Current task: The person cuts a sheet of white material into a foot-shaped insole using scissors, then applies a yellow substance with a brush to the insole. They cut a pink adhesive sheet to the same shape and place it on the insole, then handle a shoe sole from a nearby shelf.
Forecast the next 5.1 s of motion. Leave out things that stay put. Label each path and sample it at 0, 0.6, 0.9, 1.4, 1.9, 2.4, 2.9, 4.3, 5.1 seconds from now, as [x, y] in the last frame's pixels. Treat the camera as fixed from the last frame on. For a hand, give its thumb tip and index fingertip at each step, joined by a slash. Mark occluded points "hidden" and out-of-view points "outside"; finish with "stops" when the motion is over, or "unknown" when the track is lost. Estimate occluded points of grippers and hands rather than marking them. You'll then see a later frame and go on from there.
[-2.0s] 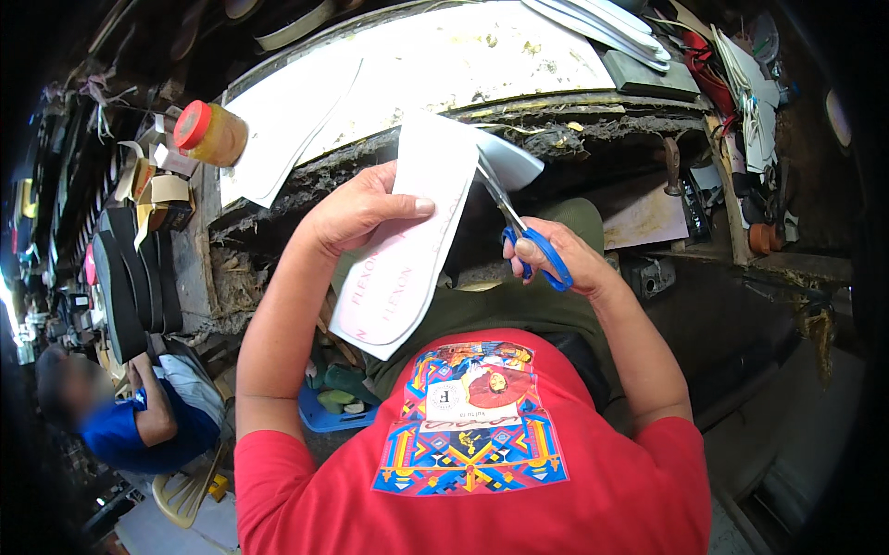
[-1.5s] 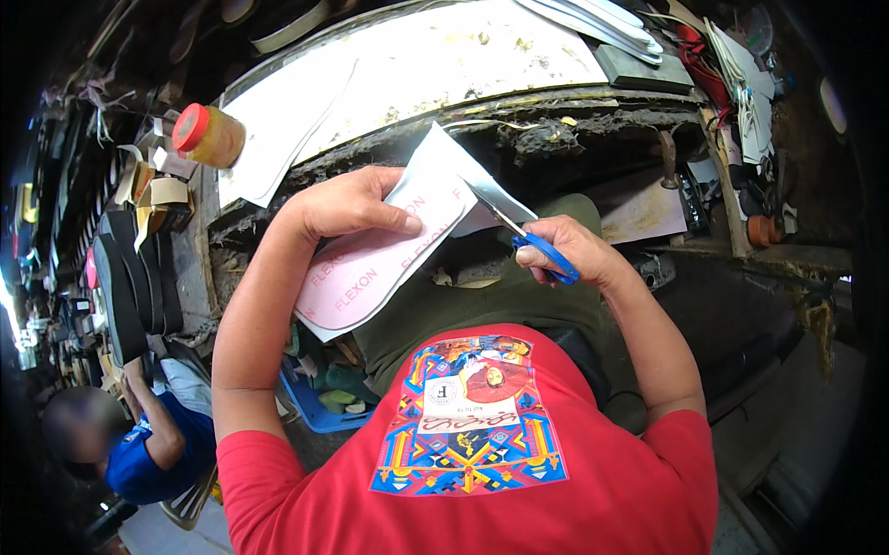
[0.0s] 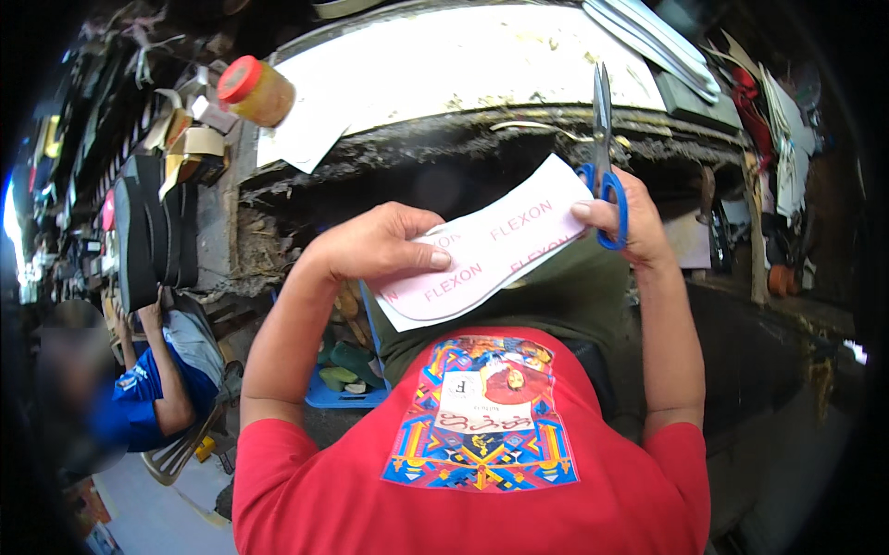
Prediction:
blue-handled scissors: [603, 164] [582, 63] stops
pink and white Flexon sheet: [483, 247] [325, 139] [357, 156] [440, 233] [440, 210] [456, 241] [503, 259] hidden hidden
pile of white cut sheets: [317, 122] [330, 146] [354, 164] [419, 237] [426, 228] [445, 254] [490, 277] hidden hidden
left hand: [446, 265]/[449, 251] [340, 123]/[311, 92] [355, 137]/[333, 101] [410, 176]/[417, 154] [367, 175]/[377, 159] [375, 206]/[388, 192] [421, 224]/[425, 217] [476, 117]/[538, 98] [378, 121]/[525, 66]
right hand: [574, 204]/[574, 185] [601, 69]/[615, 47] [466, 148]/[471, 133] [449, 253]/[441, 240] [507, 236]/[504, 220] [520, 265]/[512, 256] [559, 262]/[552, 243] [447, 208]/[469, 113] [400, 198]/[432, 116]

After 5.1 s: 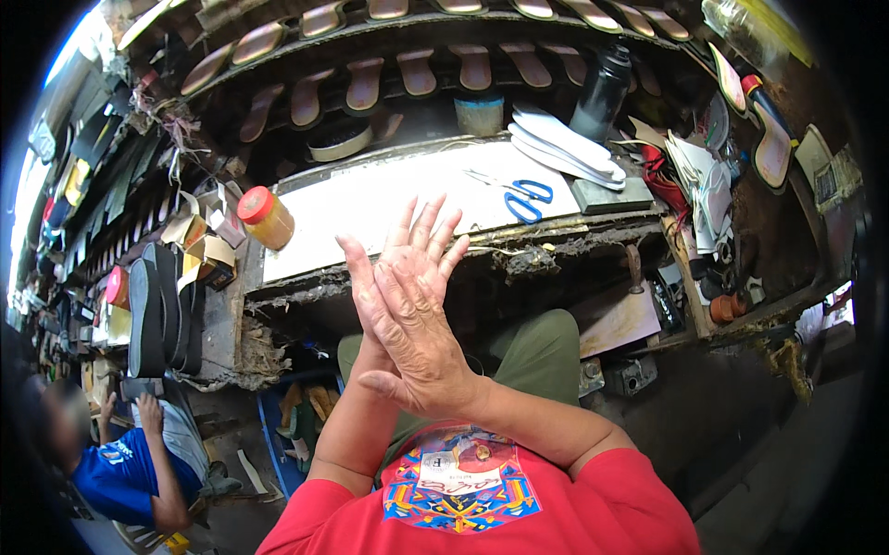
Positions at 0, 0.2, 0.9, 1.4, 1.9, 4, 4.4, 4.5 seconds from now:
black sandal with cream straps: hidden hidden hidden outside outside [578, 8] outside outside
left hand: [365, 252]/[456, 208] [424, 311]/[470, 241] [482, 354]/[491, 274] [494, 307]/[509, 257] [420, 379]/[455, 368] outside outside/[363, 2] [379, 21]/[383, 27]
right hand: [378, 308]/[398, 248] [434, 213]/[443, 179] [506, 209]/[470, 148] [415, 267]/[443, 177] [552, 210]/[536, 205] [681, 79]/[651, 53] [672, 97]/[727, 48] [639, 85]/[701, 41]

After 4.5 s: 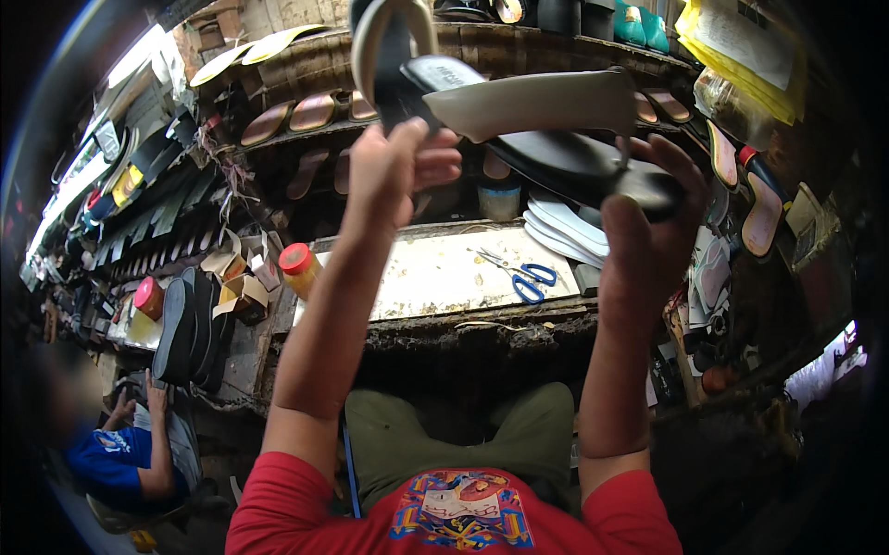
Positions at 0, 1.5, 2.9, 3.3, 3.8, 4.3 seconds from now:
black sandal with cream straps: [542, 132] outside hidden hidden hidden hidden
black sandal with cream straps: [392, 58] [369, 3] hidden hidden hidden hidden
left hand: [418, 124]/[420, 126] [388, 28]/[405, 32] [373, 327]/[448, 316] [424, 389]/[475, 371] [446, 374]/[464, 360] [458, 376]/[456, 362]
right hand: [592, 205]/[662, 148] [377, 34]/outside [507, 295]/[514, 276] [489, 322]/[485, 320] [449, 370]/[445, 378] [453, 375]/[455, 379]

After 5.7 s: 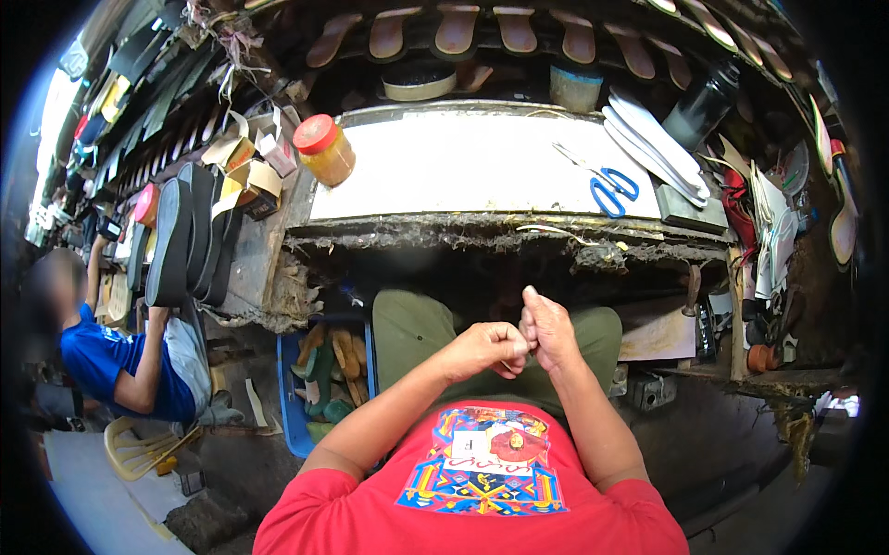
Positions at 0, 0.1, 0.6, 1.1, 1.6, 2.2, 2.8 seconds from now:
blue-handled scissors: [597, 178] [597, 178] [597, 178] [586, 168] [656, 193] [711, 220] hidden
left hand: [521, 336]/[524, 347] [514, 343]/[517, 337] [477, 353]/[489, 344] [471, 344]/[478, 342] [469, 347]/[476, 340] [472, 349]/[482, 345] [658, 510]/[686, 458]
right hand: [529, 290]/[530, 318] [543, 289]/[543, 317] [526, 319]/[526, 330] [591, 174]/[601, 171] [601, 176]/[611, 173] [706, 191]/[716, 193] [663, 172]/[682, 157]

